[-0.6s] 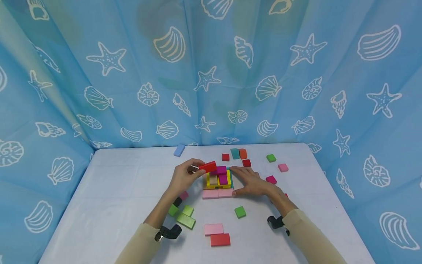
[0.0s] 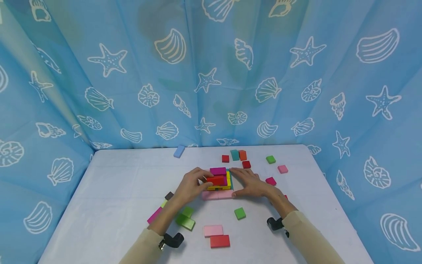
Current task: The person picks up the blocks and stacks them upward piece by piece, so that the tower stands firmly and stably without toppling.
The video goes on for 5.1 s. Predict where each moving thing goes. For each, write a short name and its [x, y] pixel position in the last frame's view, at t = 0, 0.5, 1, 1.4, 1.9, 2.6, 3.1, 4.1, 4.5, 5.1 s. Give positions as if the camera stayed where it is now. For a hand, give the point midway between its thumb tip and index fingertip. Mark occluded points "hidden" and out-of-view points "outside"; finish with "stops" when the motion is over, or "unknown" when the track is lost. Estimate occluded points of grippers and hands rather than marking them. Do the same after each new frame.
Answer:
black rectangular block: [169, 196] [169, 196] [169, 196] [169, 196] [169, 196] [169, 196] [171, 197] [173, 199] [173, 200] [177, 192]
left hand: [216, 178] [218, 178] [218, 176] [220, 173] [219, 174] [219, 174] [213, 172] [186, 192] [180, 197] [185, 188]

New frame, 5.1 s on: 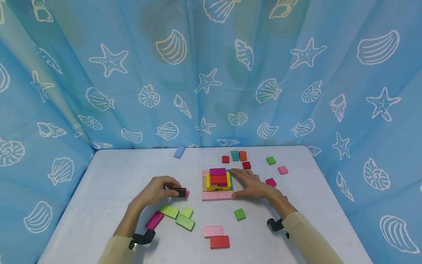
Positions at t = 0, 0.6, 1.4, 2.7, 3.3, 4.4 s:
black rectangular block: [177, 192] [214, 170] [218, 169] stops
light green rectangular block: [169, 211] [169, 211] [169, 211] [169, 211] [170, 211] [207, 180]
left hand: [185, 188] [217, 166] [222, 165] [189, 186] [177, 207] [211, 178]

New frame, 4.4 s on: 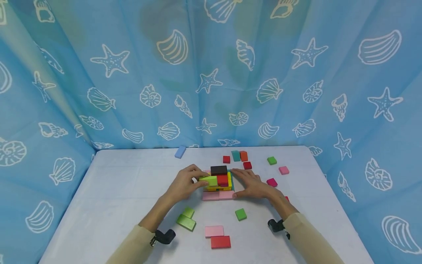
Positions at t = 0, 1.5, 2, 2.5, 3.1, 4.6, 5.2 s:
light green rectangular block: [208, 180] [220, 177] stops
green rectangular block: [187, 222] [187, 222] [187, 222] [187, 222] [187, 222] [192, 224] [201, 205]
left hand: [212, 178] [223, 173] [216, 169] [210, 181] [209, 181] [199, 222] [208, 202]

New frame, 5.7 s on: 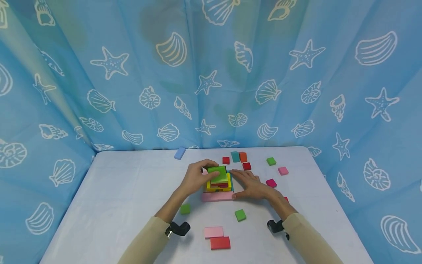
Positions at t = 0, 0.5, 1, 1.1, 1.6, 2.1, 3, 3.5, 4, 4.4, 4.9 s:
pink rectangular block: [213, 232] [213, 232] [213, 232] [213, 232] [213, 232] [213, 232] [213, 232] [213, 232] [217, 235] [215, 237] [221, 191]
left hand: [222, 168] [222, 164] [223, 165] [223, 165] [223, 164] [222, 164] [221, 175] [216, 225] [217, 229] [219, 231] [223, 190]

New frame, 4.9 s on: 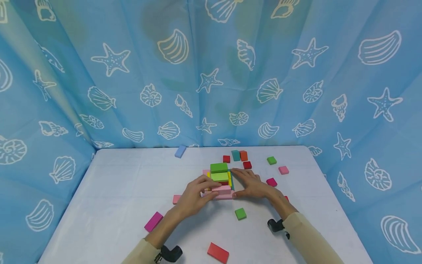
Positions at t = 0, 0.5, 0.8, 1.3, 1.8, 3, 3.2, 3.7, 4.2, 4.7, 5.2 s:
pink rectangular block: [222, 190] [220, 177] stops
red rectangular block: [218, 253] [218, 253] [218, 253] [218, 253] [218, 253] [218, 253] [218, 253] [218, 253] [218, 253] [220, 252] [219, 230]
left hand: [223, 189] [222, 175] [221, 174] [221, 175] [220, 174] [220, 170] [220, 170] [219, 170] [222, 198] [222, 241] [220, 224]

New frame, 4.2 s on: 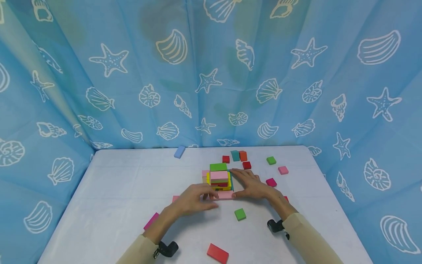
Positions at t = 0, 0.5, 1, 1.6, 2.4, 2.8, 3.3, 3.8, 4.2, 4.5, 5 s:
red rectangular block: [218, 253] [219, 253] [218, 231] [216, 164] [218, 165] stops
magenta rectangular block: [152, 221] [152, 221] [152, 221] [152, 221] [152, 221] [152, 221] [152, 221] [152, 221] [152, 221] [154, 221] [157, 213]
left hand: [221, 199] [222, 241] [219, 225] [217, 162] [218, 161] [219, 162] [217, 160] [188, 180] [169, 205] [166, 209] [164, 209]

